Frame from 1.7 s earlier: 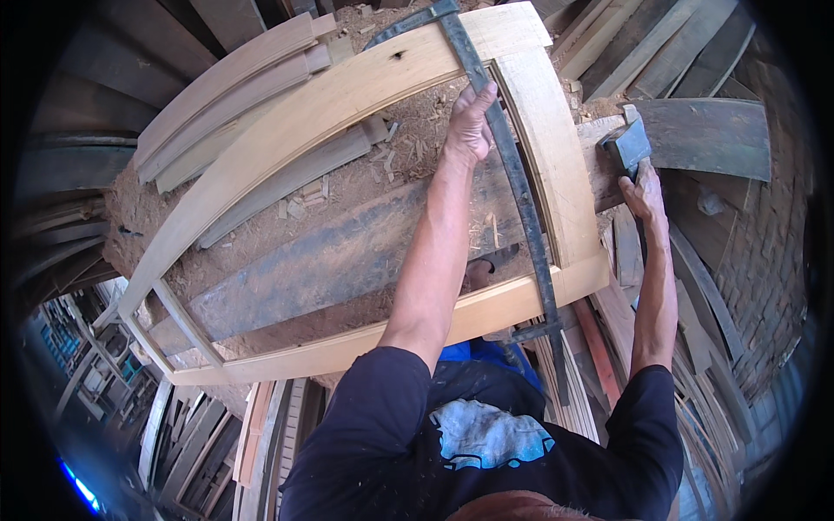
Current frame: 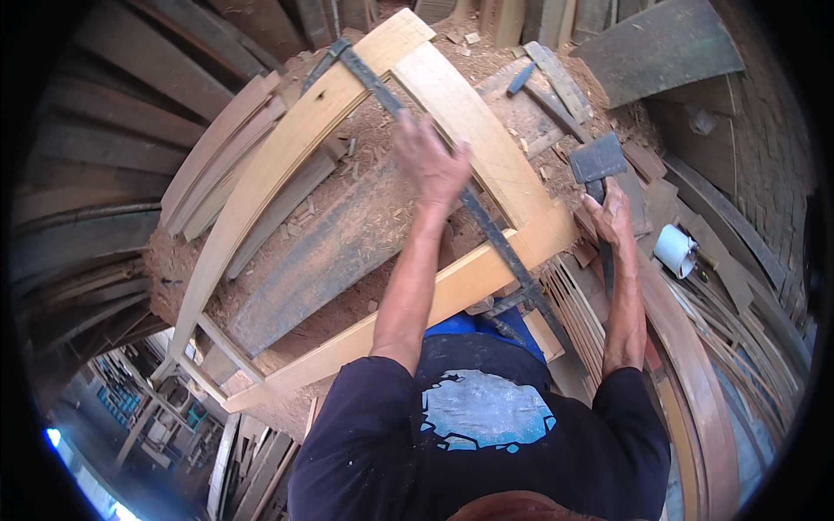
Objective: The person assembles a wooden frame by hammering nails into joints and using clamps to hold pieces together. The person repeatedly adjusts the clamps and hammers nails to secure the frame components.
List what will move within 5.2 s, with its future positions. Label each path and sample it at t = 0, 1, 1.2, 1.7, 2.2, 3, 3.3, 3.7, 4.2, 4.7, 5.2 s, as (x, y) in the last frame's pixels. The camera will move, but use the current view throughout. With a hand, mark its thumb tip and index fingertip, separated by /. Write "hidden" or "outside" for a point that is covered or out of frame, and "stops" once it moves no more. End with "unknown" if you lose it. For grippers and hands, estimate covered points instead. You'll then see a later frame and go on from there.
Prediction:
hatchet with grey head and dark handle: (602, 185) (605, 200) (575, 202) (582, 195) (582, 173) (521, 110) (536, 124) (602, 193) (587, 200) (587, 208) (533, 205)
left hand: (462, 140)/(427, 114) (495, 170)/(484, 137) (492, 172)/(484, 139) (493, 168)/(484, 135) (496, 169)/(485, 136) (498, 172)/(487, 137) (496, 173)/(485, 138) (522, 211)/(503, 142) (521, 212)/(499, 141) (519, 212)/(501, 143) (461, 206)/(436, 191)
right hand: (586, 196)/(599, 178) (595, 208)/(602, 204) (573, 206)/(580, 191) (580, 203)/(582, 193) (578, 191)/(580, 170) (507, 110)/(516, 105) (524, 133)/(529, 119) (591, 198)/(598, 190) (573, 209)/(581, 194) (579, 216)/(589, 193) (532, 225)/(536, 196)

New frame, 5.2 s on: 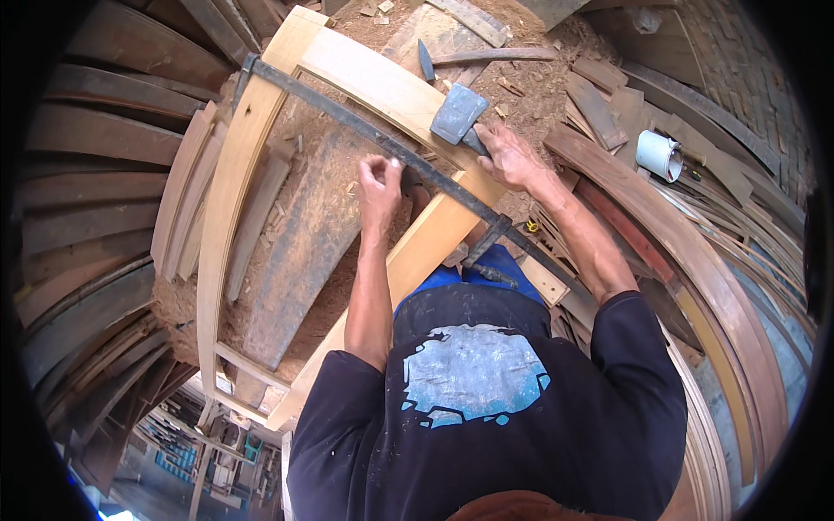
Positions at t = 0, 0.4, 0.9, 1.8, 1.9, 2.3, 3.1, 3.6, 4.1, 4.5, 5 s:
hatchet with grey head and dark handle: (480, 141) (481, 151) (481, 151) (477, 150) (477, 152) (551, 117) (533, 125) (526, 135) (534, 158) (522, 152) (564, 107)
left hand: (405, 162)/(381, 156) (435, 155)/(447, 152) (430, 150)/(440, 159) (442, 168)/(450, 157) (440, 170)/(450, 157) (445, 170)/(454, 161) (449, 170)/(446, 174) (445, 172)/(445, 174) (446, 169)/(454, 166) (449, 174)/(456, 168) (463, 183)/(466, 168)
right hand: (483, 160)/(481, 131) (508, 211)/(510, 186) (482, 279)/(488, 272) (487, 171)/(491, 152) (485, 169)/(489, 147) (542, 135)/(546, 130) (528, 138)/(537, 138) (529, 159)/(533, 136) (525, 171)/(535, 157) (524, 174)/(531, 163) (550, 123)/(554, 118)

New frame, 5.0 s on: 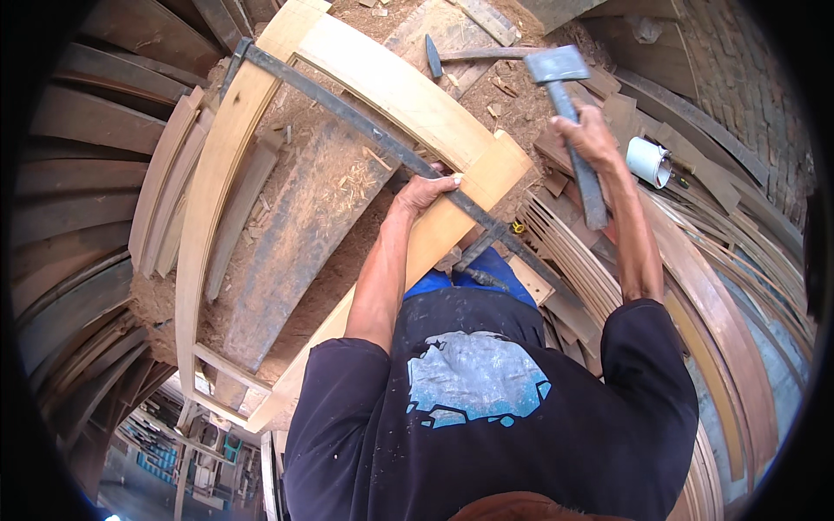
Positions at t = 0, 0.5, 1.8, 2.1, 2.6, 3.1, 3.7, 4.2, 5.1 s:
hatchet with grey head and dark handle: (568, 111) (523, 117) (418, 67) (426, 71) (426, 21) (421, 39) (407, 90) (415, 97) (415, 97)
long metal bar clamp: (410, 159) (408, 161) (383, 134) (375, 128) (374, 126) (373, 128) (378, 134) (387, 142) (423, 145)
left hand: (460, 182)/(461, 167) (460, 181)/(461, 171) (307, 113)/(310, 118) (287, 62)/(306, 50) (285, 63)/(306, 48) (285, 64)/(305, 50) (283, 63)/(303, 50) (354, 204)/(351, 201) (481, 258)/(490, 248)
right hand: (553, 125)/(556, 121) (520, 138)/(522, 127) (418, 89)/(430, 72) (420, 96)/(434, 75) (408, 32)/(414, 29) (410, 51)/(410, 48) (425, 114)/(420, 85) (479, 284)/(485, 263) (485, 285)/(486, 269)

